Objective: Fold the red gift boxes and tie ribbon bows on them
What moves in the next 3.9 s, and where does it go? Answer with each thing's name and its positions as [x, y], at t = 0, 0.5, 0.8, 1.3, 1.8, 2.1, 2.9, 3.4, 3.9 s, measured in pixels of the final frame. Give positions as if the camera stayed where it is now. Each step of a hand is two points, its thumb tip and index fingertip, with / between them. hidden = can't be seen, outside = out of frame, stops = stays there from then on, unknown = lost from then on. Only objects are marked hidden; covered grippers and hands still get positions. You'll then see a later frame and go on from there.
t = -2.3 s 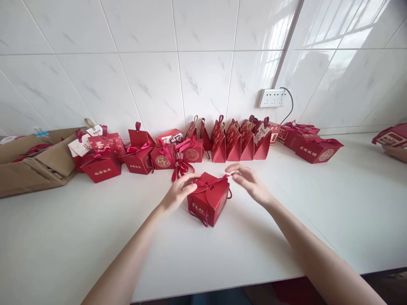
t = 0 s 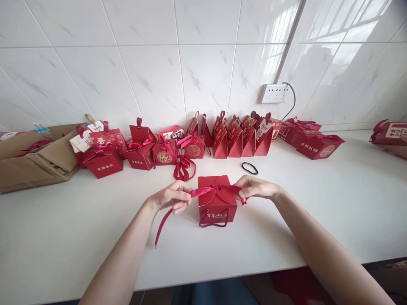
crimson satin ribbon: [216, 189] [216, 183] [211, 154] [216, 183] [216, 189] [217, 190] [218, 193] stops
left hand: [192, 199]/[188, 206] [182, 152]/[186, 162] [199, 124]/[207, 120] [155, 109]/[162, 122] unknown
right hand: [240, 199]/[243, 202] [262, 141]/[241, 162] [216, 127]/[207, 130] [249, 143]/[266, 169] [228, 188]/[237, 196] [229, 188]/[235, 190] [238, 196]/[243, 206] [237, 199]/[243, 208] [236, 199]/[242, 208]

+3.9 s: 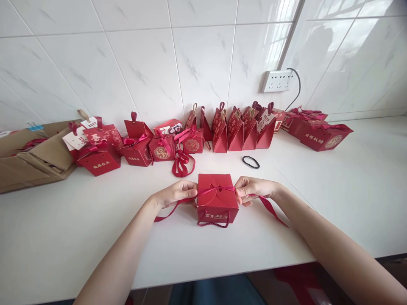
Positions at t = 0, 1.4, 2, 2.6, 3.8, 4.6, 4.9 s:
left hand: [200, 193]/[193, 199] [200, 193]/[188, 198] [200, 194]/[191, 201] [200, 197]/[191, 202] [196, 207]/[195, 209] stops
right hand: [235, 195]/[242, 204] [240, 194]/[247, 201] [239, 195]/[246, 204] [234, 182]/[226, 189] [228, 177]/[223, 189] stops

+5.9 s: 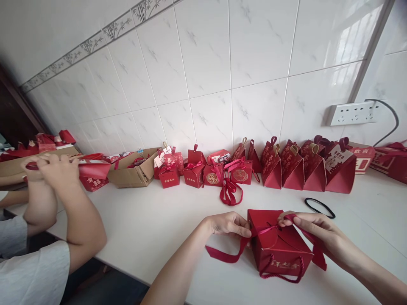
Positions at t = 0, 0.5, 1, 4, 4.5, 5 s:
square red gift box with cord handles: [278, 244] [278, 242] [276, 240] [281, 251] stops
right hand: [290, 217]/[282, 228] [290, 215]/[280, 226] [290, 215]/[279, 224] [295, 225]/[284, 231] stops

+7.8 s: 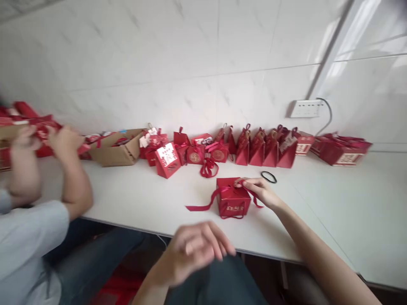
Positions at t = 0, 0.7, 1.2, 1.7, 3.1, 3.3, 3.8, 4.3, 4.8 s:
left hand: [217, 246]/[225, 256] [221, 186]/[211, 197] [219, 189]/[210, 199] [219, 188]/[210, 199] [219, 181]/[221, 184] [219, 177]/[224, 181] [232, 177]/[235, 179] [227, 176]/[225, 180] [226, 180]/[227, 183]
right hand: [242, 182]/[237, 189] [242, 178]/[251, 191] [244, 189]/[253, 196] [244, 191]/[254, 198] [232, 182]/[228, 186] [230, 182]/[233, 178] [228, 183]/[226, 187] stops

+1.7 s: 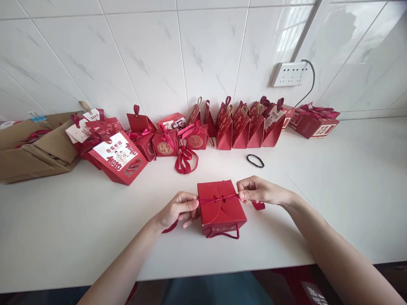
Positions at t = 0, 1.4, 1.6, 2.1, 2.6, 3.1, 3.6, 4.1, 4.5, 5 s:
square red gift box with cord handles: [221, 208] [221, 214] [221, 214] [221, 215] [221, 215] [220, 215] [221, 215] [221, 217] [220, 219] [220, 222]
crimson satin ribbon: [220, 199] [211, 195] [211, 193] [215, 191] [213, 193] [214, 191] [216, 190] [218, 195] [217, 196] [215, 200]
left hand: [202, 202]/[190, 217] [201, 195]/[204, 197] [201, 190]/[208, 192] [219, 185]/[225, 186] [212, 182]/[209, 186] [210, 187]/[211, 189] [213, 190]/[209, 199] [213, 188]/[211, 197] [210, 188]/[206, 198] [209, 197]/[209, 206]
right hand: [236, 197]/[247, 200] [219, 190]/[214, 195] [216, 190]/[219, 182] [214, 193]/[211, 196] [214, 196]/[211, 198] [215, 192]/[213, 195] [217, 189]/[216, 191] [219, 189]/[220, 191] [228, 201]/[224, 200] [225, 200]/[222, 207]

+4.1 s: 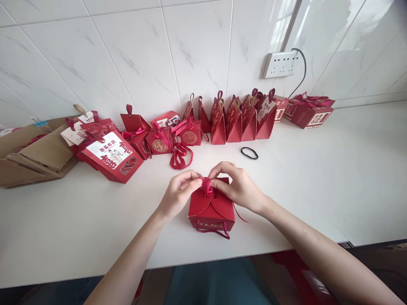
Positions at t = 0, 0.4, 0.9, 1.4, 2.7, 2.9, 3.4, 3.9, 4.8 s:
square red gift box with cord handles: [211, 206] [210, 208] [209, 211] [202, 221] [203, 229] [202, 229] [203, 228] [204, 226] [204, 247]
crimson satin ribbon: [207, 186] [206, 186] [204, 190] [198, 207] [201, 216] [200, 217] [200, 218] [203, 218] [190, 234]
left hand: [202, 179]/[201, 188] [199, 179]/[196, 189] [198, 187]/[199, 196] [190, 203]/[192, 216] [183, 216]/[179, 238] [181, 218]/[176, 242] [180, 220]/[185, 235] [181, 219]/[181, 240] [180, 236]/[174, 244]
right hand: [208, 180]/[210, 182] [217, 191]/[213, 189] [213, 190]/[212, 196] [211, 204]/[206, 214] [215, 212]/[246, 235] [214, 212]/[238, 231] [225, 213]/[241, 230] [231, 210]/[247, 229] [187, 225]/[194, 235]

